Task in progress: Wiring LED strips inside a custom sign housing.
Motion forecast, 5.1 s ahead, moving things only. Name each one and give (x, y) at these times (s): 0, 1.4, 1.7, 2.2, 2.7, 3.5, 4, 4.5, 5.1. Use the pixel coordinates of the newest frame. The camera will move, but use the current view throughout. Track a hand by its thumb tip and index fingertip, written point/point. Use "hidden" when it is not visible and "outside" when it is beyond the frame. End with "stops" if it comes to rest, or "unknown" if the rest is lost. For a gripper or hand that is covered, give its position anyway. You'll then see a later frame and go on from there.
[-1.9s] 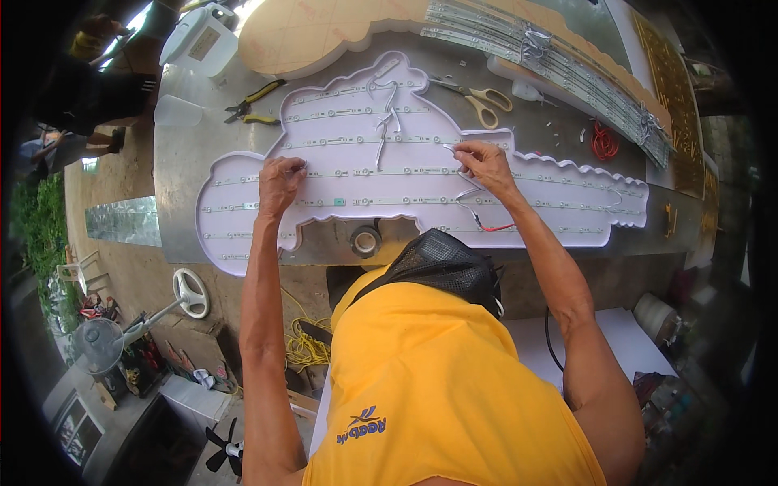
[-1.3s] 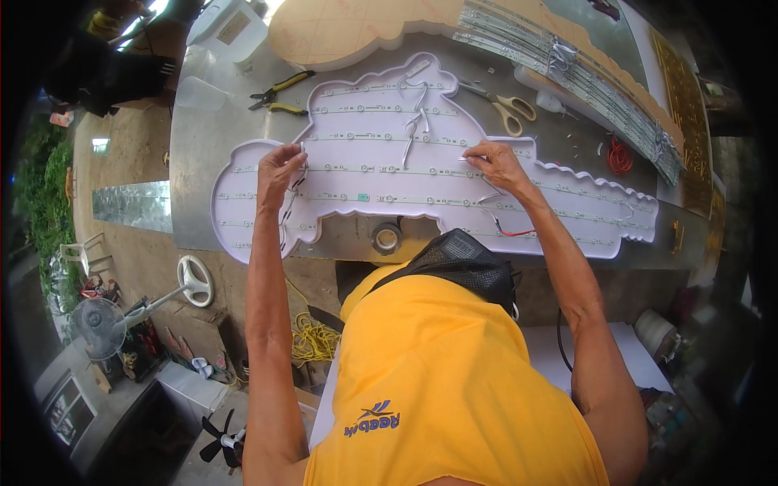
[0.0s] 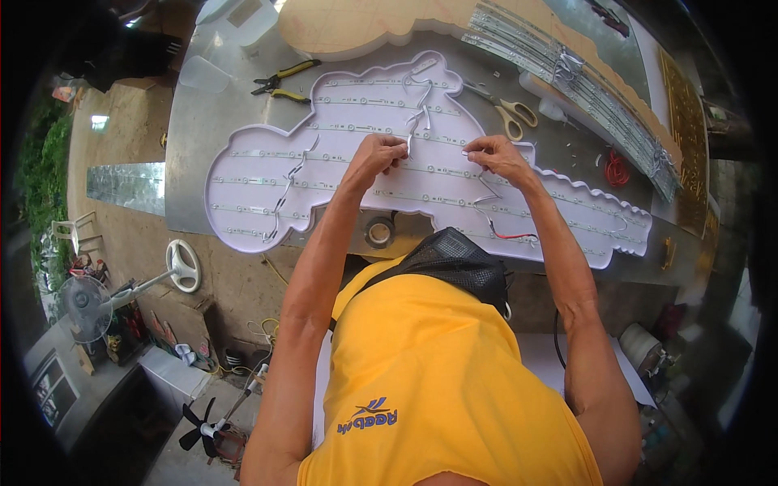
left hand: (407, 146)/(409, 149) (302, 139)/(292, 122) (292, 147)/(295, 136) (282, 149)/(288, 139) (280, 139)/(286, 131) (319, 149)/(317, 143) (330, 151)/(331, 145) (325, 156)/(324, 137) (352, 176)/(356, 159)
right hand: (471, 156)/(466, 152) (503, 163)/(498, 161) (506, 167)/(502, 163) (506, 170)/(501, 166) (509, 170)/(503, 166) (512, 152)/(512, 144) (415, 162)/(402, 143) (459, 158)/(452, 147) (609, 165)/(614, 157)

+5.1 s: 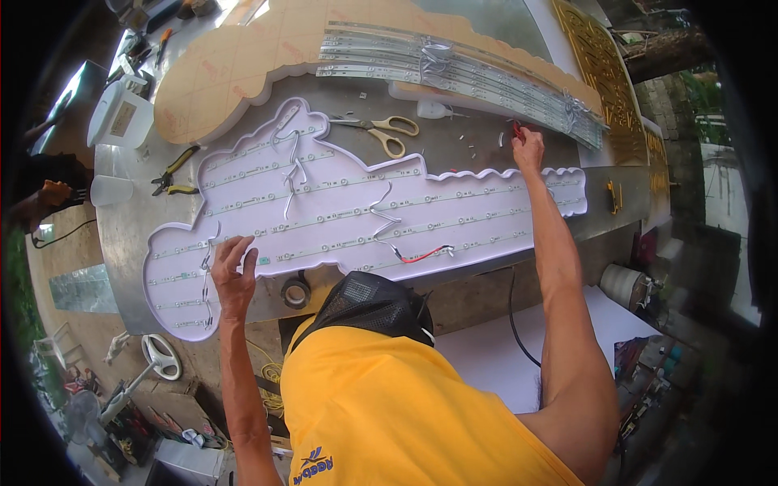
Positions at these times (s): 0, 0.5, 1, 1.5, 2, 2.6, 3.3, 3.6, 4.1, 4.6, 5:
coil of red and black wire: (518, 130) (519, 141) (477, 146) (309, 292) (256, 362) (255, 344) (250, 348) (265, 347) (260, 356) (264, 353) (271, 339)
left hand: (252, 251)/(249, 236) (265, 253)/(264, 238) (331, 233)/(333, 214) (320, 274)/(318, 245) (276, 325)/(280, 310) (266, 306)/(274, 301) (271, 312)/(260, 298) (281, 311)/(262, 296) (279, 312)/(243, 298) (259, 310)/(253, 294) (262, 301)/(257, 290)
right hand: (517, 137)/(521, 127) (512, 157)/(517, 152) (509, 148)/(494, 134) (357, 239)/(335, 238) (289, 325)/(293, 313) (297, 300)/(289, 297) (293, 294)/(281, 292) (255, 285)/(243, 276) (274, 303)/(269, 288) (273, 262)/(267, 258) (282, 277)/(279, 273)

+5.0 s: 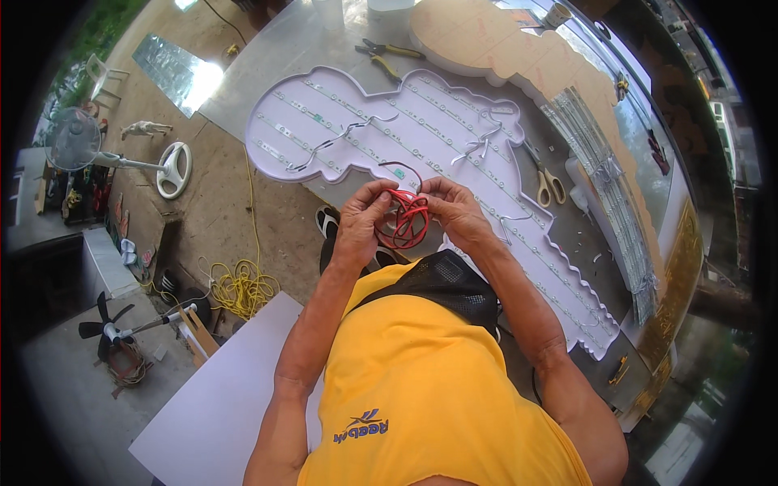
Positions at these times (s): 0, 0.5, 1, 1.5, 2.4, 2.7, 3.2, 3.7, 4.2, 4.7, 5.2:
coil of red and black wire: (404, 217) (402, 212) (393, 198) (423, 199) (587, 238) (581, 162) (602, 236) (605, 236) (595, 232) (601, 234) (604, 237)
left hand: (386, 193)/(391, 183) (385, 191)/(392, 181) (360, 178)/(364, 170) (384, 184)/(386, 173) (538, 242)/(564, 219) (445, 185)/(449, 180) (386, 125)/(393, 110) (411, 177)/(413, 175) (384, 119)/(387, 119) (384, 116)/(391, 108) (489, 184)/(487, 178)
right hand: (422, 195)/(419, 190) (439, 201)/(436, 203) (459, 207)/(455, 202) (578, 174)/(565, 174) unknown

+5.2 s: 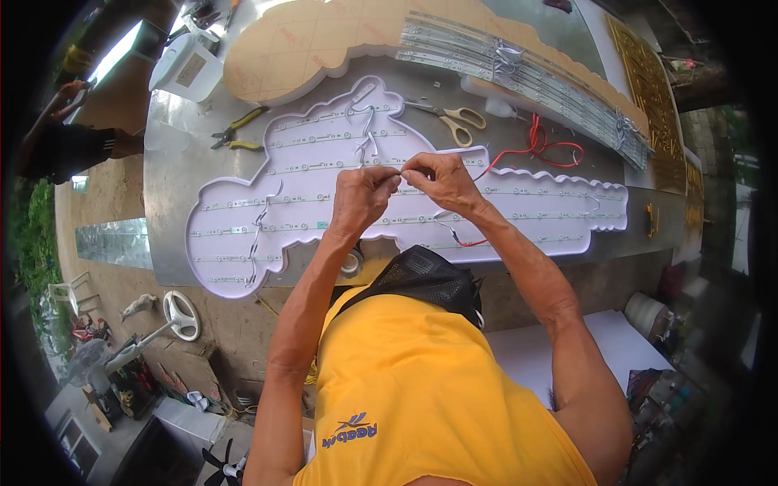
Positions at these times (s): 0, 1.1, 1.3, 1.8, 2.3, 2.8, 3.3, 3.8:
cream-handled scissors: (453, 120) (454, 210) (448, 200) (447, 197) (449, 194) (455, 193) (447, 196) (488, 154)
left hand: (397, 179)/(393, 172) (402, 153)/(405, 161) (418, 163)/(421, 169) (424, 162)/(428, 167) (427, 159)/(431, 161) (424, 162)/(428, 163) (417, 166)/(421, 167) (411, 133)/(419, 134)
right hand: (413, 168)/(413, 165) (459, 238)/(452, 224) (448, 226)/(445, 216) (446, 219)/(443, 208) (451, 214)/(448, 212) (463, 214)/(448, 203) (449, 225)/(448, 211) (479, 174)/(479, 172)

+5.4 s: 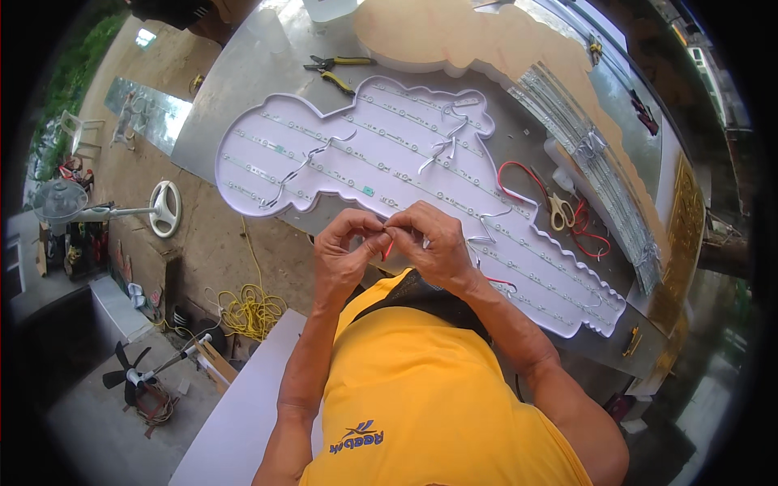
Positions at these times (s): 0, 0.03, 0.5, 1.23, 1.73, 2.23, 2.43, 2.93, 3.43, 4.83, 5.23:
short piece of red and black wire: (388, 247) (385, 250) (370, 261) (376, 261) (345, 243) (373, 216) (367, 232) (365, 233) (365, 237) (381, 211) (425, 205)
left hand: (383, 235)/(376, 226) (383, 237)/(375, 229) (375, 248)/(365, 246) (362, 250)/(356, 249) (306, 227)/(313, 224) (341, 225)/(331, 214) (362, 227)/(357, 214) (367, 232)/(362, 224) (367, 238)/(364, 231) (354, 248)/(341, 242) (295, 171)/(296, 167)
right hand: (395, 232)/(393, 224) (393, 234)/(391, 226) (378, 251)/(379, 244) (385, 229)/(382, 232) (396, 228)/(394, 226) (385, 221)/(374, 224) (373, 239)/(366, 235) (373, 228)/(367, 219) (376, 231)/(372, 226) (402, 192)/(397, 194) (443, 188)/(440, 189)

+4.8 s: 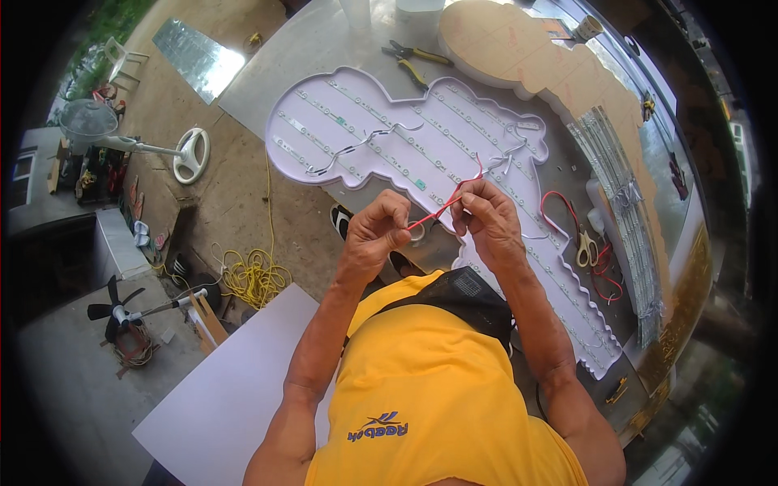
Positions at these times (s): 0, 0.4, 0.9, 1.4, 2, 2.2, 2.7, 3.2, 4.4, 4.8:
short piece of red and black wire: (444, 207) (481, 212) (506, 246) (516, 299) (552, 257) (547, 240) stops
left hand: (412, 235)/(400, 227) (357, 147)/(358, 143) (364, 134)/(363, 129) (293, 94)/(291, 96) (357, 99)/(364, 88) (401, 133)/(405, 117) (411, 137)/(413, 130) (404, 132)/(409, 121) (410, 130)/(407, 129) (408, 131)/(405, 129)
right hand: (468, 195)/(462, 195) (503, 201)/(499, 201) (524, 252)/(525, 253) (539, 311)/(534, 312) (571, 255)/(573, 247) (492, 183)/(491, 177) (425, 141)/(422, 140) (416, 128)/(415, 126) (415, 128)/(411, 128) (413, 129)/(408, 129)

